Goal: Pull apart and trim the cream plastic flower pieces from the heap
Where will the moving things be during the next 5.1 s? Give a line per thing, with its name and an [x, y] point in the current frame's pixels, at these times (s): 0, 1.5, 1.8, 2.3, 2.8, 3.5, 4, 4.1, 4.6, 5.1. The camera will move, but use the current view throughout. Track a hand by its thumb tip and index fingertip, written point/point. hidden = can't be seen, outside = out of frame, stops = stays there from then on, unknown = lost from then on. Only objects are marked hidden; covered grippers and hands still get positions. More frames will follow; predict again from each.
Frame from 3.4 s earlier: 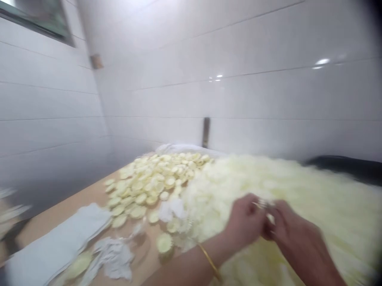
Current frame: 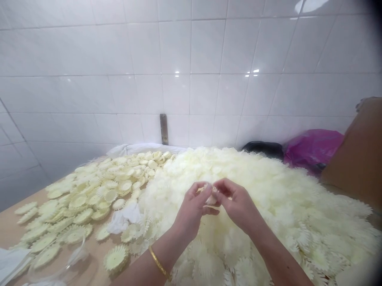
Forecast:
stack of cream plastic flower pieces: [211, 195] [212, 201] [210, 198] [210, 197] [203, 200] [208, 197] [209, 197] [208, 197] [211, 198] [207, 201]
left hand: [211, 187]/[214, 189] [215, 190]/[219, 191] [215, 193]/[215, 189] [214, 195]/[214, 189] [207, 185]/[204, 198] [213, 188]/[211, 193] [216, 194]/[217, 193] [216, 194]/[217, 193] [216, 193]/[217, 192] [212, 187]/[213, 198]
right hand: [214, 190]/[213, 193] [218, 190]/[214, 194] [212, 193]/[212, 196] [212, 191]/[211, 195] [206, 200]/[205, 199] [214, 191]/[210, 195] [220, 182]/[223, 189] [222, 180]/[225, 188] [234, 176]/[232, 180] [213, 194]/[208, 195]

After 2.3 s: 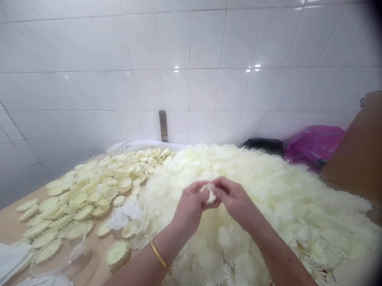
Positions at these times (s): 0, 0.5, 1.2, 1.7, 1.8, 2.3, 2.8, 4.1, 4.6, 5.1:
left hand: [213, 192]/[214, 185] [206, 181]/[203, 194] [212, 184]/[210, 189] [215, 190]/[217, 190] [216, 190]/[216, 190] [215, 189]/[217, 188] [211, 183]/[212, 194] [209, 182]/[212, 195] [221, 195]/[217, 192] [222, 193]/[219, 195]
right hand: [212, 187]/[210, 191] [206, 196]/[204, 195] [214, 187]/[210, 191] [220, 178]/[223, 186] [222, 176]/[225, 184] [234, 172]/[232, 176] [212, 190]/[207, 192] [212, 191]/[210, 196] [219, 183]/[221, 189] [218, 182]/[222, 193]

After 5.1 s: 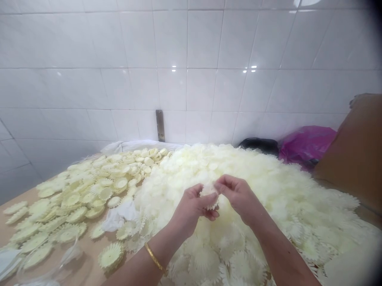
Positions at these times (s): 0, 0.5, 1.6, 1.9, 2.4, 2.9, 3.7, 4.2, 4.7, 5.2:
stack of cream plastic flower pieces: [209, 199] [209, 200] [207, 199] [209, 202] [210, 202] [205, 203] [200, 203] [199, 201] [193, 198] [199, 202]
left hand: [218, 193]/[215, 195] [218, 197]/[216, 199] [217, 194]/[217, 191] [218, 198]/[217, 199] [217, 193]/[218, 201] [205, 181]/[211, 202] [202, 185]/[210, 195] [205, 189]/[211, 197] [200, 188]/[203, 199] [203, 188]/[208, 203]
right hand: [214, 182]/[218, 193] [213, 183]/[216, 192] [220, 173]/[217, 189] [231, 170]/[234, 182] [228, 173]/[226, 179] [208, 196]/[210, 200] [208, 195]/[203, 199] [208, 195]/[204, 204] [205, 194]/[202, 199] [206, 192]/[205, 201]

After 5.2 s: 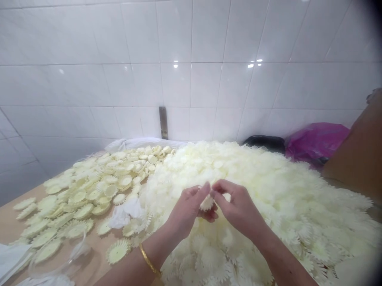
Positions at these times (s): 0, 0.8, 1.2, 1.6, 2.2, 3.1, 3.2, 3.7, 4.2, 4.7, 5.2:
stack of cream plastic flower pieces: [207, 201] [206, 203] [205, 203] [206, 205] [206, 204] [209, 204] [210, 202] [207, 203] [207, 206] [211, 207] [212, 207]
thin cream flower layer: hidden [212, 192] [232, 179] [217, 190] hidden hidden hidden hidden hidden hidden hidden
left hand: [210, 187]/[216, 202] [216, 195]/[216, 203] [216, 194]/[216, 200] [215, 194]/[216, 202] [214, 193]/[216, 204] [217, 197]/[218, 202] [215, 195]/[219, 197] [213, 193]/[215, 205] [202, 182]/[217, 206] [218, 196]/[217, 207] [216, 195]/[222, 203]
right hand: [213, 191]/[212, 200] [215, 184]/[219, 199] [237, 170]/[241, 184] [222, 182]/[226, 195] [222, 183]/[220, 190] [236, 171]/[236, 172] [236, 171]/[236, 168] [212, 194]/[210, 197] [211, 190]/[212, 202] [219, 182]/[222, 194] [239, 174]/[237, 170]

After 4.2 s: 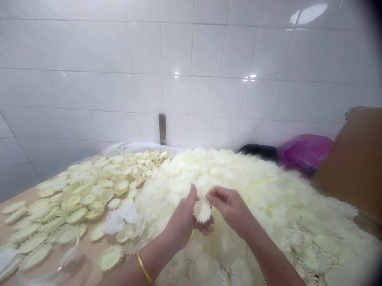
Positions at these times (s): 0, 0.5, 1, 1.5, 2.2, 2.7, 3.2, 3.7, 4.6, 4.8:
left hand: [198, 187]/[212, 212] [213, 201]/[212, 213] [211, 200]/[216, 208] [209, 199]/[208, 214] [212, 200]/[213, 214] [214, 203]/[212, 217] [213, 204]/[213, 215] [206, 194]/[213, 214] [211, 199]/[218, 215] [211, 199]/[218, 215]
right hand: [206, 195]/[207, 207] [215, 188]/[217, 200] [233, 180]/[232, 176] [211, 202]/[211, 203] [212, 190]/[216, 204] [224, 181]/[228, 195] [222, 185]/[220, 190] [209, 204]/[208, 211] [214, 186]/[224, 202] [215, 185]/[224, 203]

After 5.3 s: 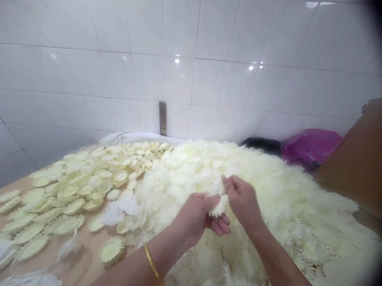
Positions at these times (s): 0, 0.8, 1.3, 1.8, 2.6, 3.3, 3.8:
stack of cream plastic flower pieces: [217, 205] [206, 204] [211, 208] [210, 210] [212, 213] [214, 217] [213, 216]
thin cream flower layer: hidden hidden hidden [217, 199] [223, 187] [222, 188] [226, 190]
left hand: [223, 200]/[229, 218] [211, 178]/[221, 193] [222, 193]/[217, 202] [220, 191]/[208, 203] [224, 195]/[215, 203] [225, 198]/[217, 205] [224, 198]/[221, 204]
right hand: [229, 176]/[237, 192] [223, 194]/[213, 195] [227, 181]/[226, 191] [218, 187]/[219, 198] [227, 179]/[233, 192] [229, 178]/[234, 190] [236, 184]/[240, 190]

